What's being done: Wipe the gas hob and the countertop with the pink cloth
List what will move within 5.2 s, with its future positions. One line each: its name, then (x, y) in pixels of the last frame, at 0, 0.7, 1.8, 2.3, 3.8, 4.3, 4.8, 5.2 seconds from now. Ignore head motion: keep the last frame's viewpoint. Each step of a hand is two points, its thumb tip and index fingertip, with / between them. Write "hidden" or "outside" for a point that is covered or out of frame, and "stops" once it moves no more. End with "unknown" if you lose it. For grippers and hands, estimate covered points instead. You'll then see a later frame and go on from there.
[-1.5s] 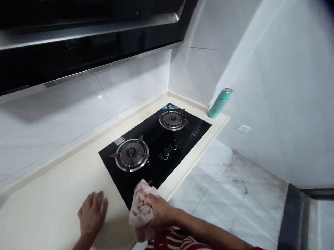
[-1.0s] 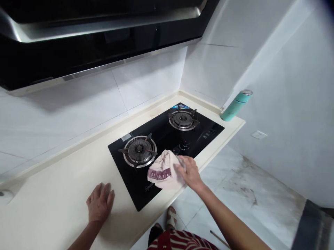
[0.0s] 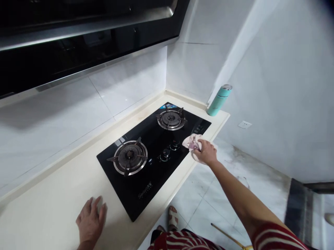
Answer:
pink cloth with purple pattern: (194, 146) (149, 188) (159, 180) (158, 168) outside (123, 212) (135, 191) (92, 194)
left hand: (102, 205)/(100, 198) (102, 205)/(100, 198) (114, 235)/(117, 221) (120, 244)/(123, 231) outside/(106, 241) (103, 214)/(97, 201) (158, 194)/(152, 182) (107, 191)/(103, 184)
right hand: (195, 149)/(197, 141) (154, 194)/(149, 187) (162, 185)/(160, 175) (150, 169)/(152, 159) outside/(116, 240) (152, 186)/(154, 177) (161, 187)/(162, 176) (157, 187)/(160, 176)

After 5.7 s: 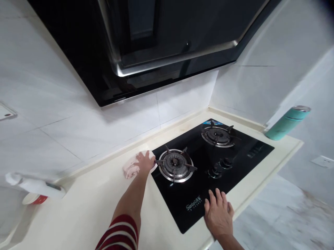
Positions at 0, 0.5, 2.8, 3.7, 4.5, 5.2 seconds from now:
pink cloth with purple pattern: (139, 165) (166, 224) (152, 148) (156, 202) (157, 235) (149, 207)
left hand: (154, 156)/(148, 152) (188, 249)/(185, 224) (160, 151)/(157, 145) (171, 216)/(165, 199) (148, 215)/(149, 209) (166, 215)/(163, 202)

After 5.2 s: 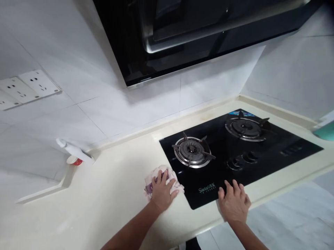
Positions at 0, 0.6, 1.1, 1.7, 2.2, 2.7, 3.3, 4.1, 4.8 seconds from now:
pink cloth with purple pattern: (162, 183) (133, 176) (175, 220) (113, 248) outside (202, 220) (147, 248) (223, 208) (164, 243)
left hand: (177, 192)/(175, 181) (143, 172)/(138, 166) (191, 232)/(187, 212) outside/(120, 237) outside/(133, 245) (224, 242)/(228, 228) outside/(157, 244) (246, 219)/(246, 211) outside/(172, 233)
right hand: (222, 189)/(226, 182) (223, 190)/(226, 182) (222, 190)/(227, 183) (223, 192)/(228, 184) (224, 193)/(229, 184) (224, 192)/(227, 184) (221, 198)/(221, 186) (238, 193)/(225, 186) (210, 213)/(203, 201)

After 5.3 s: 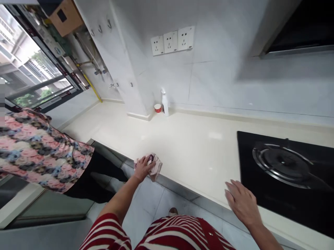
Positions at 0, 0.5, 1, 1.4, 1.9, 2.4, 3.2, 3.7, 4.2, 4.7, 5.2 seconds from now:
pink cloth with purple pattern: (149, 166) (137, 161) (192, 186) (160, 170) (174, 173) (196, 183) (185, 172) (219, 176) (188, 163) (175, 149) (216, 185)
left hand: (150, 169)/(154, 164) (140, 163)/(142, 159) (196, 196)/(201, 190) (161, 176)/(164, 170) (176, 183)/(183, 176) (196, 192)/(206, 190) (173, 163)/(175, 156) (172, 164)/(175, 158) (170, 163)/(171, 156) (169, 163)/(170, 154) (170, 161)/(173, 157)
right hand: (228, 193)/(226, 184) (228, 193)/(227, 185) (228, 194)/(226, 185) (228, 193)/(226, 185) (229, 191)/(225, 183) (231, 190)/(225, 182) (176, 181)/(177, 167) (220, 176)/(221, 169) (183, 166)/(183, 161) (169, 155)/(168, 148) (211, 192)/(210, 185)

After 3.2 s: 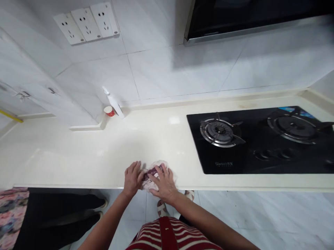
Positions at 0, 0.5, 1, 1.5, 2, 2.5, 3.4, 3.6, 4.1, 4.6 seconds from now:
pink cloth with purple pattern: (157, 176) (185, 165) (157, 164) (141, 155) (185, 175) (181, 175) (206, 164) (249, 162) (310, 153) (299, 170)
left hand: (143, 173)/(142, 164) (142, 174)/(143, 167) (140, 175)/(139, 166) (139, 174)/(136, 165) (139, 172)/(140, 166) (143, 171)/(144, 166) (180, 167)/(180, 161) (181, 167)/(180, 161) (203, 166)/(200, 160) (203, 166)/(200, 160)
right hand: (150, 191)/(148, 175) (186, 165)/(184, 157) (153, 171)/(152, 164) (136, 165)/(133, 157) (183, 185)/(181, 178) (182, 186)/(178, 178) (207, 177)/(202, 169) (252, 173)/(247, 166) (301, 150)/(296, 141) (293, 167)/(288, 159)

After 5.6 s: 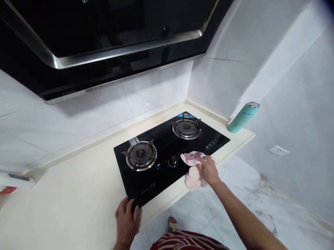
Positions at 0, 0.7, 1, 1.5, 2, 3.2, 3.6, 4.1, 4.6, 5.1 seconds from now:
pink cloth with purple pattern: (195, 168) (160, 198) (212, 160) (171, 192) (189, 179) (149, 214) (148, 215) (161, 209) outside (141, 234)
left hand: (135, 208)/(133, 200) (135, 208)/(133, 200) (135, 206)/(133, 199) (135, 206)/(133, 199) (136, 207)/(134, 200) (132, 210)/(131, 202) (154, 229)/(145, 208) (167, 222)/(165, 205) outside (144, 245)/(138, 225)
right hand: (198, 165)/(195, 160) (165, 218)/(158, 207) (212, 162)/(212, 157) (168, 215)/(166, 195) (196, 191)/(188, 178) (151, 233)/(143, 221) (155, 223)/(146, 212) (165, 190)/(158, 183) stops

